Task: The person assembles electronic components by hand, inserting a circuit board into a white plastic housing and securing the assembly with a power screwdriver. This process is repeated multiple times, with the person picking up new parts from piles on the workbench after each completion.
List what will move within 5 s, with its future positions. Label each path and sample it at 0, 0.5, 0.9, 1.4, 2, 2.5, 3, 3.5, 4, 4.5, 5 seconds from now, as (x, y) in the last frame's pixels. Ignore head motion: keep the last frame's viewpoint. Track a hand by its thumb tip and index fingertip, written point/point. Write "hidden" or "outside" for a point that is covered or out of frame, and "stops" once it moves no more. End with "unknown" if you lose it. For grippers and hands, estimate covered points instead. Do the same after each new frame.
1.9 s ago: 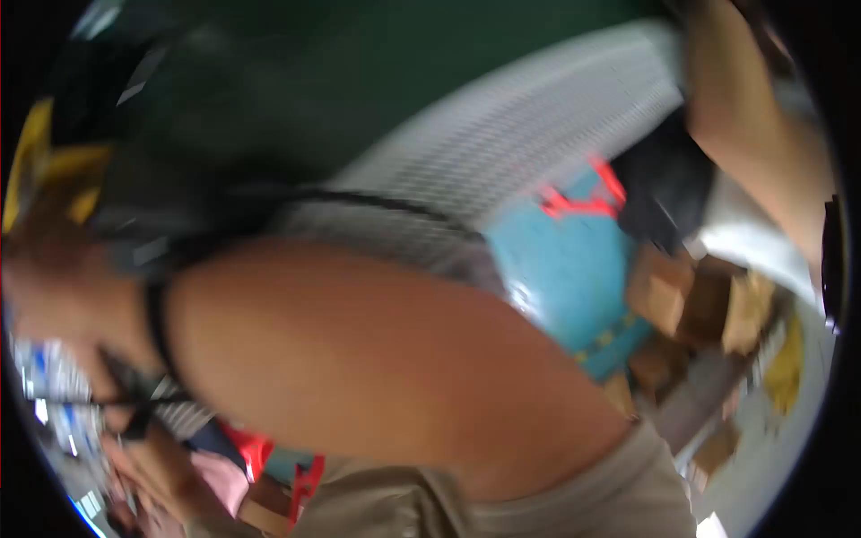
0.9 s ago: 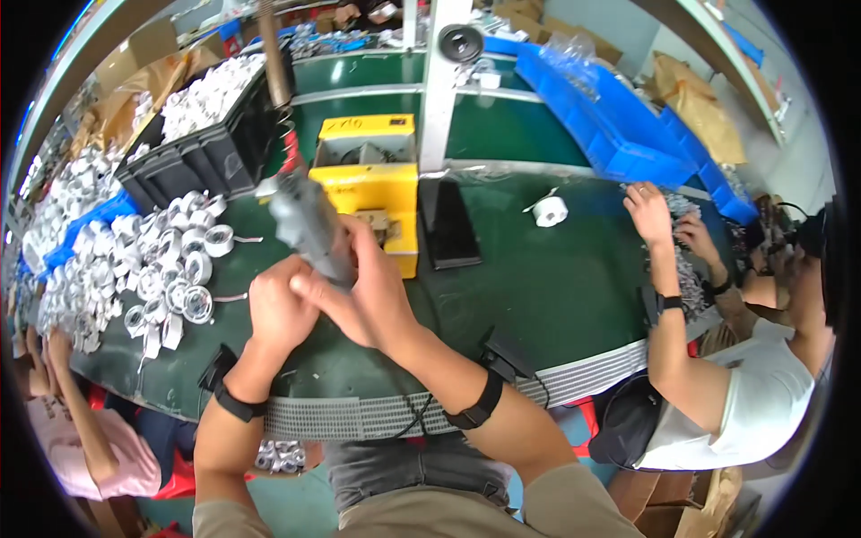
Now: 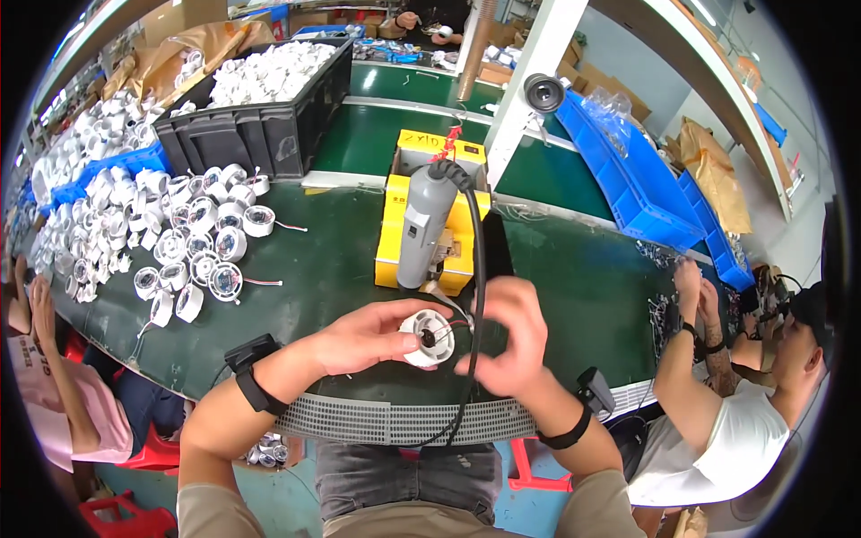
grey power screwdriver: (425, 226) (425, 226) (425, 226) (425, 226) (425, 226) (425, 226) (425, 226) (425, 226) (425, 226) (425, 226) (542, 180)
white round housing with wired board: (426, 338) (418, 327) (419, 332) (422, 339) (426, 331) (428, 328) (423, 321) (428, 323) (429, 331) (427, 334) (420, 325)
left hand: (421, 338)/(452, 312) (412, 329)/(437, 302) (403, 301)/(432, 308) (410, 308)/(438, 312) (411, 308)/(436, 302) (416, 318)/(436, 300) (399, 302)/(420, 289) (409, 312)/(427, 288) (423, 340)/(439, 287) (429, 328)/(438, 304) (418, 318)/(427, 308)
right hand: (446, 360)/(472, 312) (458, 322)/(446, 311) (458, 330)/(454, 313) (462, 329)/(457, 324) (450, 328)/(455, 330) (461, 328)/(473, 311) (482, 326)/(484, 321) (466, 344)/(470, 326) (442, 342)/(451, 324) (444, 298)/(460, 264) (496, 181)/(508, 152)

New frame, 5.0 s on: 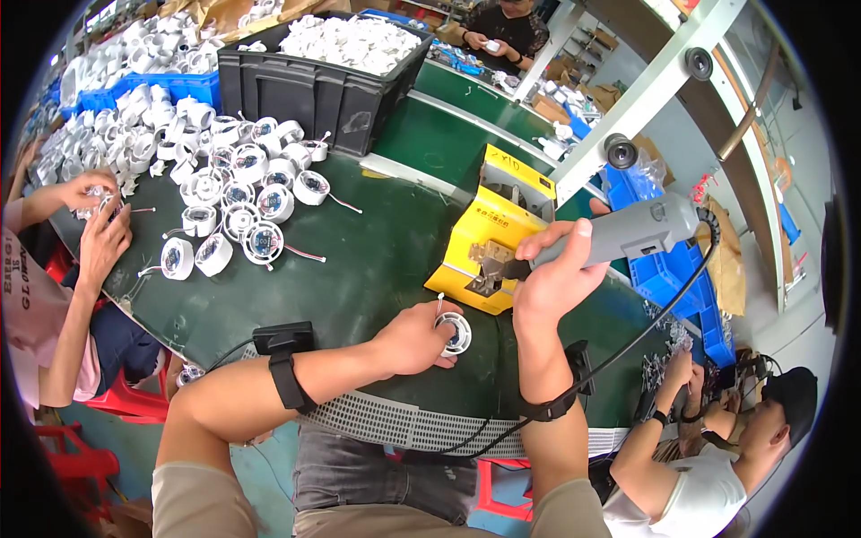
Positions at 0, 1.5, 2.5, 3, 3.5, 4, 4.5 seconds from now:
grey power screwdriver: (619, 234) (568, 278) (513, 240) stops
white round housing with wired board: (451, 334) (449, 331) (315, 180) stops
white round housing with wired board: hidden hidden (589, 310) (466, 333) (451, 338) (459, 338) (470, 333)
left hand: (453, 327)/(459, 319) (452, 322)/(457, 317) (438, 339)/(420, 340) (473, 347)/(489, 312) (455, 302)/(472, 321) (463, 315)/(479, 314) (463, 322)/(486, 299)
right hand: (583, 223)/(592, 199) (525, 280)/(528, 256) (573, 315)/(595, 301) (474, 356)/(495, 307) (482, 356)/(486, 352) (477, 350)/(483, 349) (492, 351)/(490, 336)

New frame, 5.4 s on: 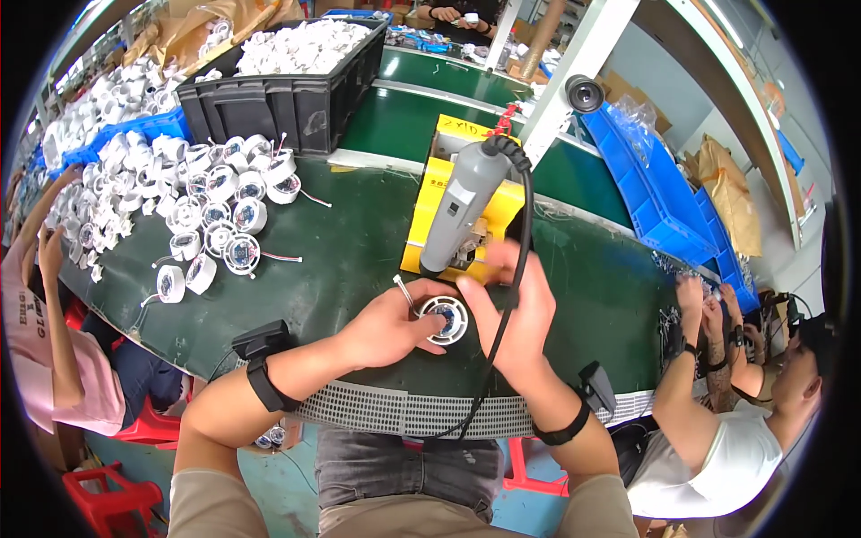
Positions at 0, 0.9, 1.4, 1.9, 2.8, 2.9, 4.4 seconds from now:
grey power screwdriver: (463, 206) (561, 172) (555, 220) (521, 231) (477, 203) (469, 205) (449, 218)
white round housing with wired board: (443, 320) (428, 309) (427, 306) (423, 306) (309, 206) (318, 214) (319, 218)
left hand: (447, 321)/(457, 299) (432, 301)/(439, 294) (430, 299)/(436, 291) (426, 298)/(432, 295) (353, 260)/(360, 226) (364, 266)/(368, 237) (379, 263)/(364, 287)
right hand: (461, 281)/(483, 248) (518, 169)/(532, 155) (509, 215)/(521, 192) (473, 240)/(487, 211) (432, 243)/(465, 204) (426, 247)/(459, 206) (411, 255)/(436, 218)

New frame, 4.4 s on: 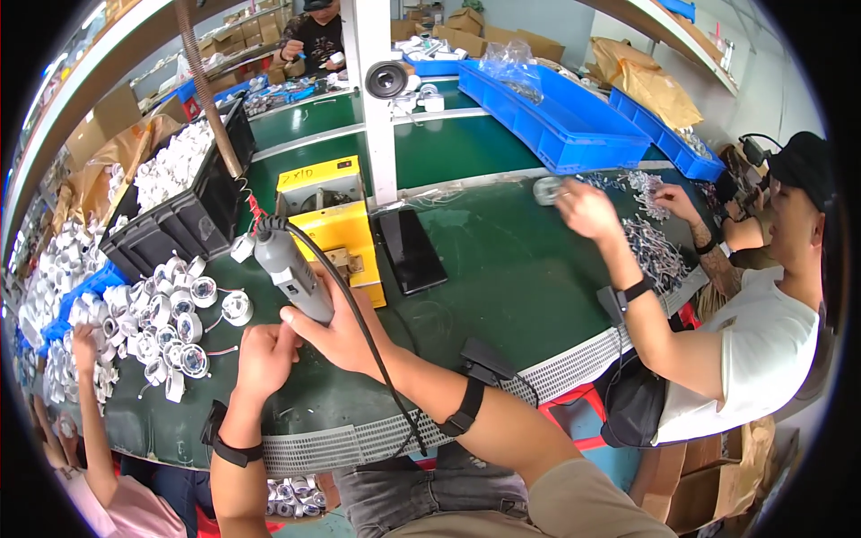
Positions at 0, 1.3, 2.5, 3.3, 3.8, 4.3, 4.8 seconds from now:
grey power screwdriver: (292, 273) (281, 262) (281, 262) (281, 262) (281, 262) (339, 194) (329, 188)
white round housing with wired board: (548, 191) (331, 368) (323, 356) (340, 349) (347, 347) (346, 345) (346, 338)
left hand: (292, 325)/(294, 349) (352, 360)/(366, 339) (318, 320)/(359, 323) (321, 336)/(349, 298) (359, 339)/(364, 308) (354, 339)/(363, 320) (350, 332)/(359, 313)
right hand: (290, 313)/(304, 270) (367, 337)/(361, 332) (357, 342)/(354, 325) (352, 340)/(356, 317) (357, 331)/(355, 309) (328, 201)/(347, 153) (324, 193)/(332, 173)

